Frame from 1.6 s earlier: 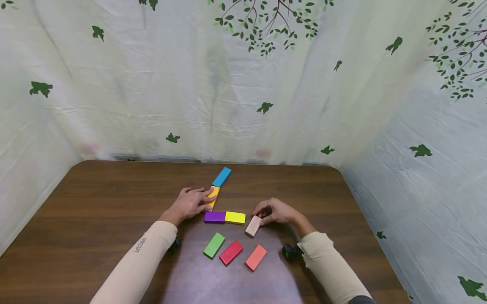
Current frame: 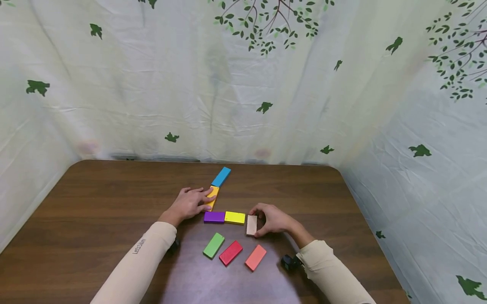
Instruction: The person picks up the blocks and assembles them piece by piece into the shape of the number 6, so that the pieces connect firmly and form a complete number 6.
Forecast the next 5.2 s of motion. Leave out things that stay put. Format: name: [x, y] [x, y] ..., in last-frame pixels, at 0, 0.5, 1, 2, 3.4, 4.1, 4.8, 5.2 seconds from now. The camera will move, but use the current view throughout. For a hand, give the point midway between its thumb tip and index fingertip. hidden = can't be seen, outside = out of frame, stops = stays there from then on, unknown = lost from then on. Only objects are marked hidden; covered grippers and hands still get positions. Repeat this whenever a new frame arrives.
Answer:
right hand: [244, 225] [243, 227] [242, 229] [242, 228] [225, 248] [222, 254] [225, 251] [223, 249]

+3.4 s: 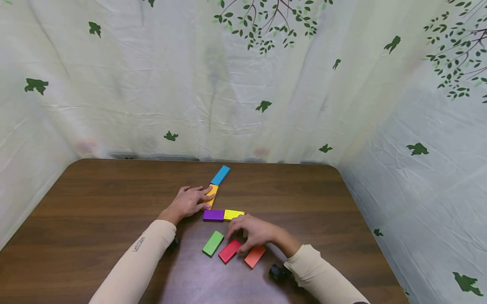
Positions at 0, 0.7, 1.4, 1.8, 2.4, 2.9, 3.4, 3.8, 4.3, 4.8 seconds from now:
red block: [230, 251] [230, 251] [234, 248] [235, 246] [236, 243] stops
right hand: [225, 246] [221, 252] [224, 249] [223, 247] [223, 244] [222, 243] [212, 243] [206, 246] [202, 251] [202, 252]

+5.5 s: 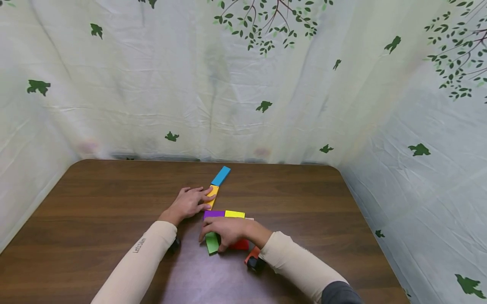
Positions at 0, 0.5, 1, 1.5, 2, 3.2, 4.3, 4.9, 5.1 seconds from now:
right hand: [202, 248] [202, 244] [200, 241] [197, 242] [198, 244] [204, 247] [226, 241] [245, 254] [249, 259]

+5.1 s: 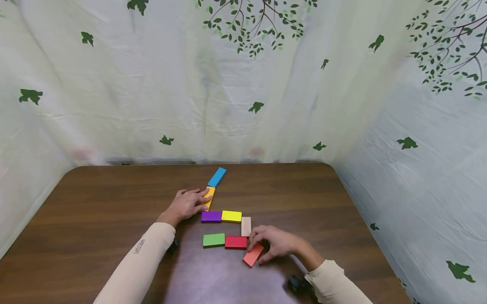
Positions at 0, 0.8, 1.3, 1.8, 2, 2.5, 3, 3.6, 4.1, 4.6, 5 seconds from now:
coral orange block: [253, 254] [253, 254] [253, 257] [253, 256] [252, 253] [240, 246] [225, 237] [211, 232] [204, 231] [198, 230] [196, 231]
right hand: [246, 257] [245, 256] [244, 258] [244, 258] [243, 255] [231, 248] [216, 240] [202, 235] [191, 232] [187, 231] [183, 230]

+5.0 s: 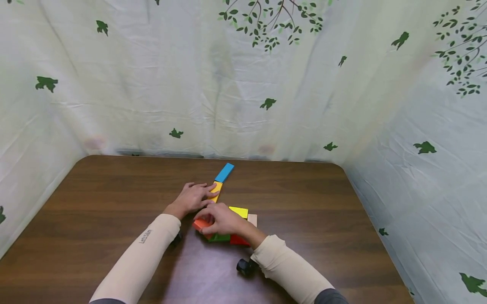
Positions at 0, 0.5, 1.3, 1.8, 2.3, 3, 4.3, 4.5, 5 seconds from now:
right hand: [191, 225] [190, 224] [190, 223] [192, 227] [190, 230] [191, 234] [193, 231] [193, 231] [204, 234]

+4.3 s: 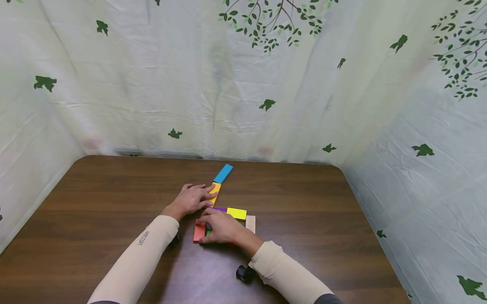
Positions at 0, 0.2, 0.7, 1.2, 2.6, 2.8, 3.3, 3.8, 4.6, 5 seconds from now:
right hand: [191, 232] [191, 232] [202, 235] [207, 238] stops

